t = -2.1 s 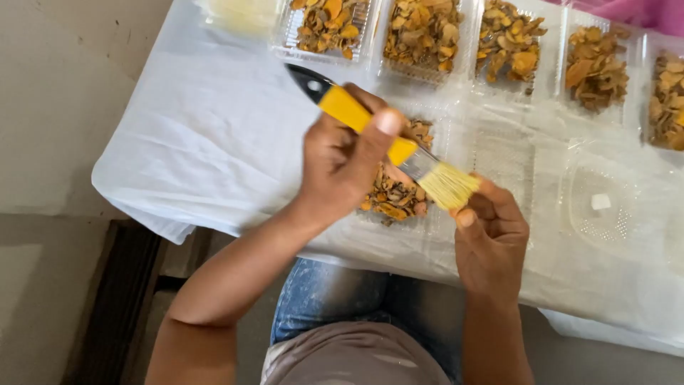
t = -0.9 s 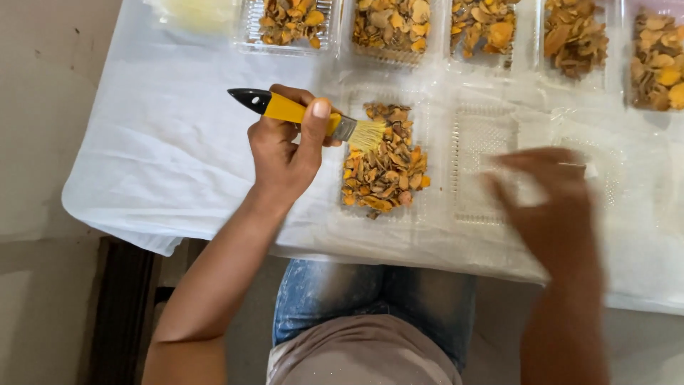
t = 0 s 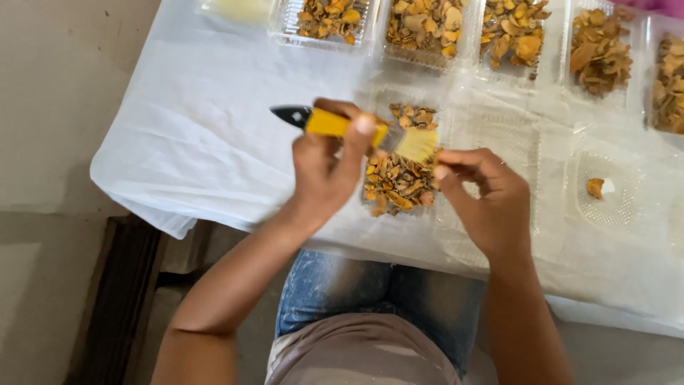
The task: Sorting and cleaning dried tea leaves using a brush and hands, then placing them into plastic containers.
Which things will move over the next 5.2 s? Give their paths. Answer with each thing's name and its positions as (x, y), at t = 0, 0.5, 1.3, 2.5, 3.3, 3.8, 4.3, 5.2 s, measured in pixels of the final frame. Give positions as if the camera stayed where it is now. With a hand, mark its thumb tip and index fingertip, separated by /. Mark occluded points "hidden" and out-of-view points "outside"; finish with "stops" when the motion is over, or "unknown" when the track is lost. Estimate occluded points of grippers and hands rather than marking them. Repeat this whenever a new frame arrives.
yellow paintbrush with black tip: (353, 128) (318, 115) (314, 129) (347, 173) (331, 162) (311, 160) (299, 165) (310, 172)
tan-orange dried leaf: hidden hidden (413, 180) (447, 143) (534, 164) (561, 173) (587, 181) (587, 181)
left hand: (363, 123)/(368, 124) (319, 103)/(327, 108) (305, 115)/(320, 120) (357, 162)/(359, 169) (347, 156)/(346, 153) (326, 154)/(324, 150) (312, 158)/(312, 157) (321, 166)/(321, 162)
right hand: (434, 172)/(443, 157) (374, 212)/(368, 201) (417, 194)/(414, 166) (452, 160)/(443, 138) (527, 176)/(529, 169) (514, 193)/(518, 184) (430, 183)/(427, 176) (433, 205)/(433, 193)

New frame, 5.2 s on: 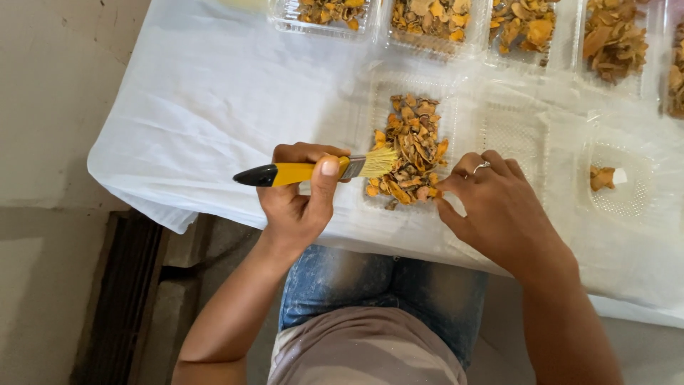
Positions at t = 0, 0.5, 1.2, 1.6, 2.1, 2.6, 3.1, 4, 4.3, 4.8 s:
yellow paintbrush with black tip: (316, 170) (355, 166) (350, 178) (323, 165) (314, 173) (369, 202) (381, 207) (309, 183) (332, 186) (357, 182)
small bright yellow dried leaf: (436, 191) (448, 166) (451, 163) (518, 173) (606, 187) stops
narrow orange dried leaf: hidden hidden hidden hidden (440, 171) (452, 167) (512, 160) (600, 203) stops
pointed brown dried leaf: hidden hidden hidden hidden hidden hidden hidden (399, 185) (447, 173) (519, 163)
left hand: (328, 164)/(328, 159) (357, 161)/(360, 158) (356, 176)/(356, 166) (335, 161)/(328, 154) (328, 168)/(321, 160) (366, 214)/(376, 197) (401, 209)/(404, 207) (320, 181)/(311, 170) (324, 186)/(325, 175) (375, 183)/(371, 173)
right hand: (442, 202)/(441, 189) (447, 183)/(449, 161) (451, 182)/(452, 164) (639, 170)/(650, 162) (443, 183)/(439, 165) (458, 174)/(460, 165) (534, 165)/(541, 170) (402, 190)/(401, 181) (460, 179)/(454, 165) (527, 178)/(533, 174)

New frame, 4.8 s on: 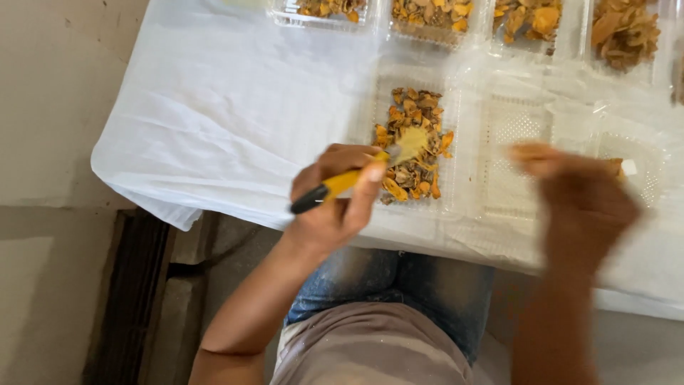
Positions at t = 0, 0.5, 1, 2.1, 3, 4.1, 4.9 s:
yellow paintbrush with black tip: (360, 174) (327, 165) (314, 176) (332, 185) (330, 178) (379, 174) (312, 156)
pointed brown dried leaf: (528, 153) (593, 169) (652, 185) stops
small curled dried leaf: hidden hidden (424, 177) (675, 157) (632, 175) stops
curved orange dried leaf: hidden hidden hidden hidden (427, 160) (469, 142) (631, 174)
left hand: (379, 175)/(374, 165) (339, 162)/(333, 151) (324, 175)/(318, 164) (348, 182)/(342, 168) (343, 176)/(339, 166) (385, 170)/(380, 170) (315, 152)/(322, 143)
right hand: (536, 168)/(542, 165) (614, 165)/(635, 155) (435, 178)/(435, 180) outside/(679, 161) (445, 167)/(447, 162) (472, 148)/(476, 145) (418, 149)/(419, 118)

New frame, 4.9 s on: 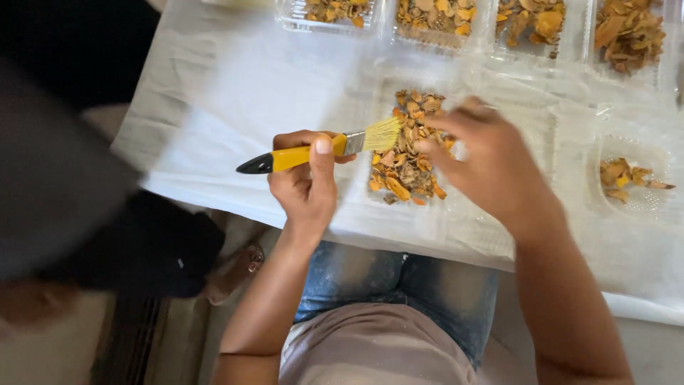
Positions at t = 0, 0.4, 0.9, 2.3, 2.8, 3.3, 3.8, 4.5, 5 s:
yellow paintbrush with black tip: (318, 151) (314, 150) (358, 165) (324, 160) (388, 183) (317, 159) (308, 158) (384, 180) (327, 162)
tan dried leaf: hidden hidden (460, 161) (633, 175) (633, 175) hidden hidden hidden hidden
yellow-orange dried leaf: hidden hidden hidden (443, 145) (457, 142) hidden hidden hidden hidden
pale tan dried leaf: hidden hidden hidden hidden hidden hidden (391, 145) (442, 141) (631, 160)
left hand: (321, 146)/(328, 139) (316, 145)/(325, 144) (362, 160)/(363, 159) (334, 154)/(332, 154) (404, 185)/(391, 183) (325, 158)/(318, 147) (316, 155)/(311, 147) (395, 188)/(389, 204) (340, 161)/(332, 148)
right hand: (422, 147)/(423, 117) (419, 163)/(422, 125) (475, 152)/(451, 148) (450, 145)/(450, 142) (456, 140)/(460, 136) (637, 154)/(645, 159) (401, 153)/(399, 148) (458, 141)/(455, 144) (636, 165)/(643, 158)

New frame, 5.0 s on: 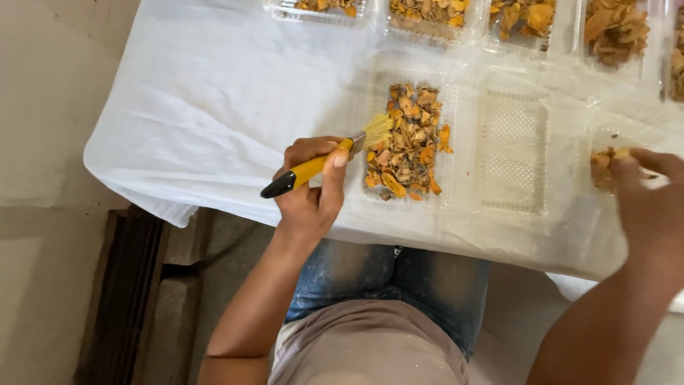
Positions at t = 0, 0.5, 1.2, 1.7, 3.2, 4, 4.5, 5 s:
yellow paintbrush with black tip: (327, 159) (327, 159) (397, 191) (328, 169) (329, 160) (315, 160) stops
pale tan dried leaf: (621, 154) (600, 150) (600, 150) hidden hidden hidden hidden hidden
oblong orange dried leaf: (445, 137) (440, 142) (443, 150) (614, 163) hidden hidden hidden hidden
left hand: (340, 158)/(332, 145) (338, 157)/(332, 144) (392, 204)/(398, 195) (344, 165)/(337, 156) (338, 160)/(331, 147) (321, 159)/(320, 148) (326, 153)/(328, 152) (325, 153)/(327, 153)
right hand: (624, 158)/(630, 152) (452, 147)/(445, 137) (451, 144)/(448, 148) (624, 162)/(634, 161) (653, 156)/(650, 170) (412, 150)/(408, 137) (414, 150)/(413, 148) (404, 164)/(408, 154)

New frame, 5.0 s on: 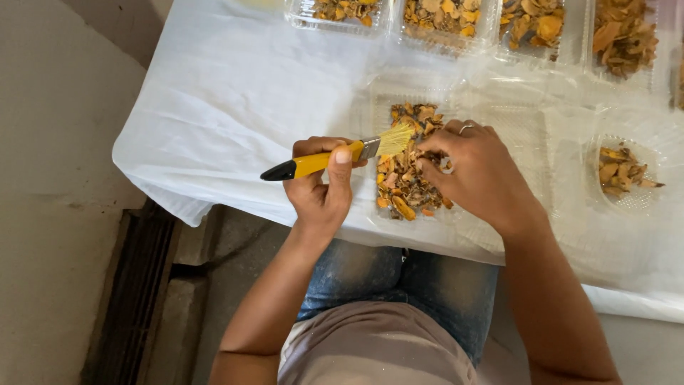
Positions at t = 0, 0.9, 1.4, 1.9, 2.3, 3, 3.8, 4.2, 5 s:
yellow paintbrush with black tip: (338, 156) (364, 177) (337, 155) (335, 164) (373, 189) (333, 155) (339, 187) (400, 190) (380, 198)
broad orange dried leaf: (419, 154) (445, 144) hidden hidden hidden hidden hidden hidden hidden
small tan dried leaf: hidden hidden hidden hidden hidden hidden (436, 169) (458, 159) hidden
left hand: (344, 149)/(345, 149) (387, 163)/(383, 169) (349, 151)/(345, 146) (340, 163)/(336, 152) (389, 188)/(363, 215) (346, 152)/(342, 143) (347, 186)/(339, 176) (400, 202)/(394, 193) (396, 201)/(390, 194)
right hand: (417, 163)/(421, 153) (447, 154)/(454, 145) (674, 182)/(665, 171) (560, 163)/(574, 151) (453, 163)/(469, 132) (590, 165)/(600, 161) (445, 177)/(445, 166) (451, 164)/(461, 161) (456, 161)/(472, 148)

